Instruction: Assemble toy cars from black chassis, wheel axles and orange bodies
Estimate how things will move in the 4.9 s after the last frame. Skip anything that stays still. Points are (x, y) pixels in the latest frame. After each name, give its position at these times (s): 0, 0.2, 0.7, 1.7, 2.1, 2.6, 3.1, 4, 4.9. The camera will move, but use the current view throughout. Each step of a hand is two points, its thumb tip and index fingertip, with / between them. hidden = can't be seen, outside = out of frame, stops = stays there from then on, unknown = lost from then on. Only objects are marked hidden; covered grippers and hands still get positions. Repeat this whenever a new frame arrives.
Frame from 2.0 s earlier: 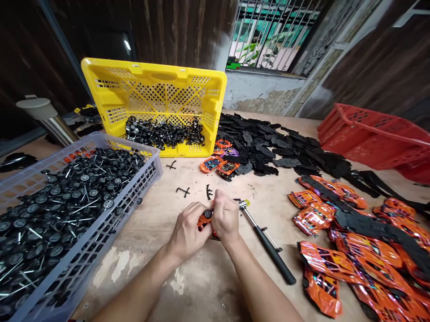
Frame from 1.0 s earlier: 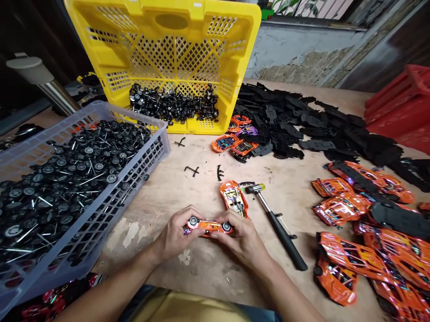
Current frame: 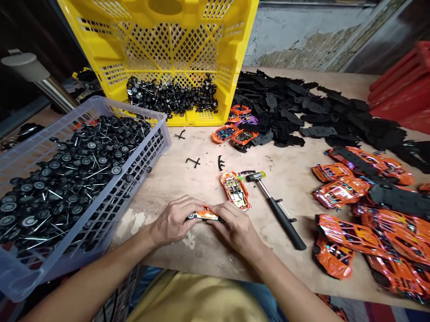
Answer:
orange toy car: (204, 216) (205, 216) (211, 211) (210, 209) (213, 218) (210, 214) (208, 212) (213, 213) (216, 211)
small hammer with black handle: (277, 209) (277, 209) (277, 209) (277, 209) (277, 209) (277, 209) (273, 203) (249, 229) (254, 226)
left hand: (199, 219)/(208, 212) (199, 218)/(208, 211) (209, 220)/(207, 206) (206, 219)/(209, 203) (199, 222)/(210, 214) (200, 227)/(209, 199) (207, 219)/(209, 203) (217, 218)/(215, 202) (219, 224)/(214, 200)
right hand: (211, 220)/(206, 212) (211, 220)/(207, 210) (201, 222)/(210, 196) (199, 219)/(208, 203) (205, 230)/(219, 222) (209, 230)/(211, 216) (269, 204)/(272, 200) (251, 233)/(242, 207) (254, 227)/(243, 207)

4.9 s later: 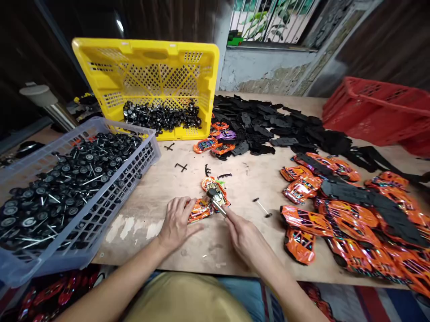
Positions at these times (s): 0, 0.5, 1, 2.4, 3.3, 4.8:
orange toy car: (199, 210) (212, 227) (196, 215) (187, 212) (193, 220) (236, 215)
small hammer with black handle: (229, 219) (251, 218) (245, 225) (237, 213) (214, 213) (228, 198)
left hand: (202, 222)/(198, 201) (206, 242)/(211, 214) (193, 212)/(186, 206) (185, 208)/(180, 214) (187, 223)/(181, 208) (229, 224)/(225, 230)
right hand: (229, 220)/(222, 205) (220, 234)/(221, 203) (234, 224)/(226, 214) (231, 225)/(223, 203) (206, 224)/(208, 198) (244, 205)/(238, 189)

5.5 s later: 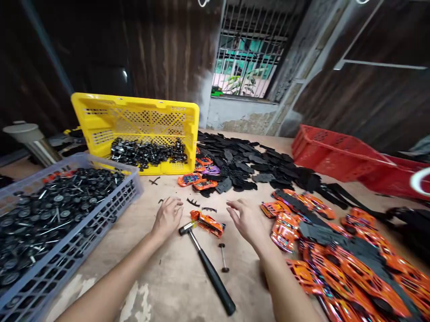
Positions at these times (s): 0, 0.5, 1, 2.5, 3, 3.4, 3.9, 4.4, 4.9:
black car chassis: hidden (204, 196) (178, 220) (148, 200) (153, 203) stops
wheel axle with gearbox: hidden hidden hidden (161, 162) (171, 198) (162, 195) (163, 201) (161, 205) (160, 204)
left hand: (179, 209)/(182, 209) (178, 210)/(181, 210) (170, 199)/(182, 216) (148, 195)/(152, 203) (156, 201)/(157, 205) (140, 196)/(161, 201) (154, 198)/(156, 198) stops
right hand: (235, 207)/(232, 204) (204, 196)/(203, 197) (169, 196)/(172, 197) (159, 167)/(162, 164) (169, 199)/(171, 198) (155, 192)/(163, 194) (162, 200)/(163, 196) (158, 207)/(160, 203) (155, 208)/(160, 202)

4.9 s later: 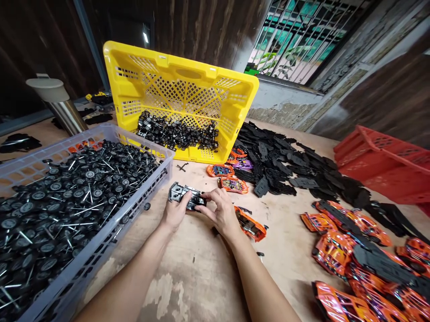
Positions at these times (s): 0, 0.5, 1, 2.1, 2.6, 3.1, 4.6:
black car chassis: (188, 197) (190, 197) (192, 198) (189, 200) (186, 201) (184, 203) (195, 219)
wheel axle with gearbox: (201, 200) (204, 203) (206, 204) (200, 208) (193, 212) (187, 216) (192, 233)
metal axle with black wheels: hidden hidden hidden hidden (114, 183) (112, 157) (198, 202)
left hand: (189, 190)/(188, 188) (198, 197)/(195, 190) (200, 200)/(201, 192) (192, 192)/(190, 187) unknown
right hand: (197, 205)/(200, 198) (199, 203)/(200, 201) (200, 202)/(207, 191) (212, 184)/(216, 179) (116, 195)/(115, 190) (109, 158)/(116, 162) (209, 210)/(201, 208)

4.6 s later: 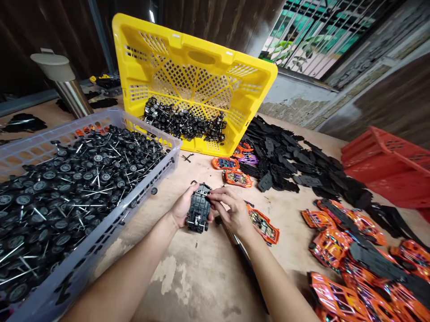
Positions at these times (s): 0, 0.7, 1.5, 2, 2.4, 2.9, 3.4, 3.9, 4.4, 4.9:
black car chassis: (199, 208) (205, 209) (197, 198) (199, 200) (211, 212) (218, 205) (220, 228) (230, 231) (228, 222) (226, 215)
orange car body shell: (262, 224) (262, 224) (249, 240) (216, 246) (222, 222) (223, 211) (222, 223) (229, 229) (224, 227) (230, 220)
wheel axle with gearbox: (196, 221) (201, 223) (198, 212) (200, 215) hidden hidden hidden hidden hidden hidden
metal axle with black wheels: (203, 192) (211, 194) (198, 183) (201, 186) hidden hidden hidden hidden hidden hidden
left hand: (198, 184)/(212, 198) (203, 189)/(220, 202) (195, 181)/(206, 184) (197, 181)/(208, 186) (210, 199)/(219, 191) (216, 211)/(216, 191) (220, 206)/(226, 205) (233, 225)/(237, 216) (227, 220)/(231, 215) (231, 220)/(235, 212)
right hand: (214, 200)/(206, 198) (219, 202)/(221, 196) (245, 230)/(237, 232) (216, 256)/(219, 229) (225, 226)/(228, 207) (219, 229)/(225, 210) (229, 213)/(229, 199) (234, 205)/(237, 213) (219, 191)/(221, 206) (243, 196)/(238, 212)

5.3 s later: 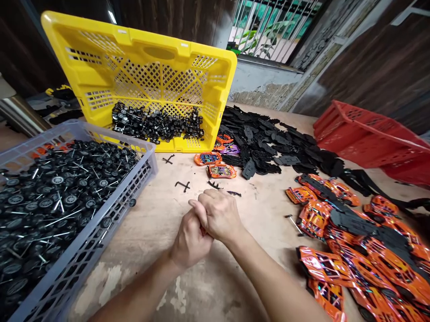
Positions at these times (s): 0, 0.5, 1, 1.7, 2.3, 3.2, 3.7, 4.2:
black car chassis: (210, 216) (211, 221) (200, 238) (198, 246) (216, 264) (212, 261) (211, 257) (212, 255)
orange car body shell: (211, 223) (209, 230) (200, 247) (202, 259) (202, 267) (212, 264) stops
left hand: (211, 223)/(215, 219) (210, 234)/(209, 224) (196, 256)/(193, 225) (186, 261)/(183, 246) (215, 281)/(195, 228) (210, 271)/(216, 247) (208, 276)/(207, 257) (209, 256)/(211, 255)
right hand: (196, 197)/(204, 211) (227, 207)/(216, 214) (206, 253)/(205, 236) (207, 248)/(200, 247) (215, 288)/(208, 238) (216, 278)/(209, 253) (216, 272)/(214, 255) (216, 265)/(216, 255)

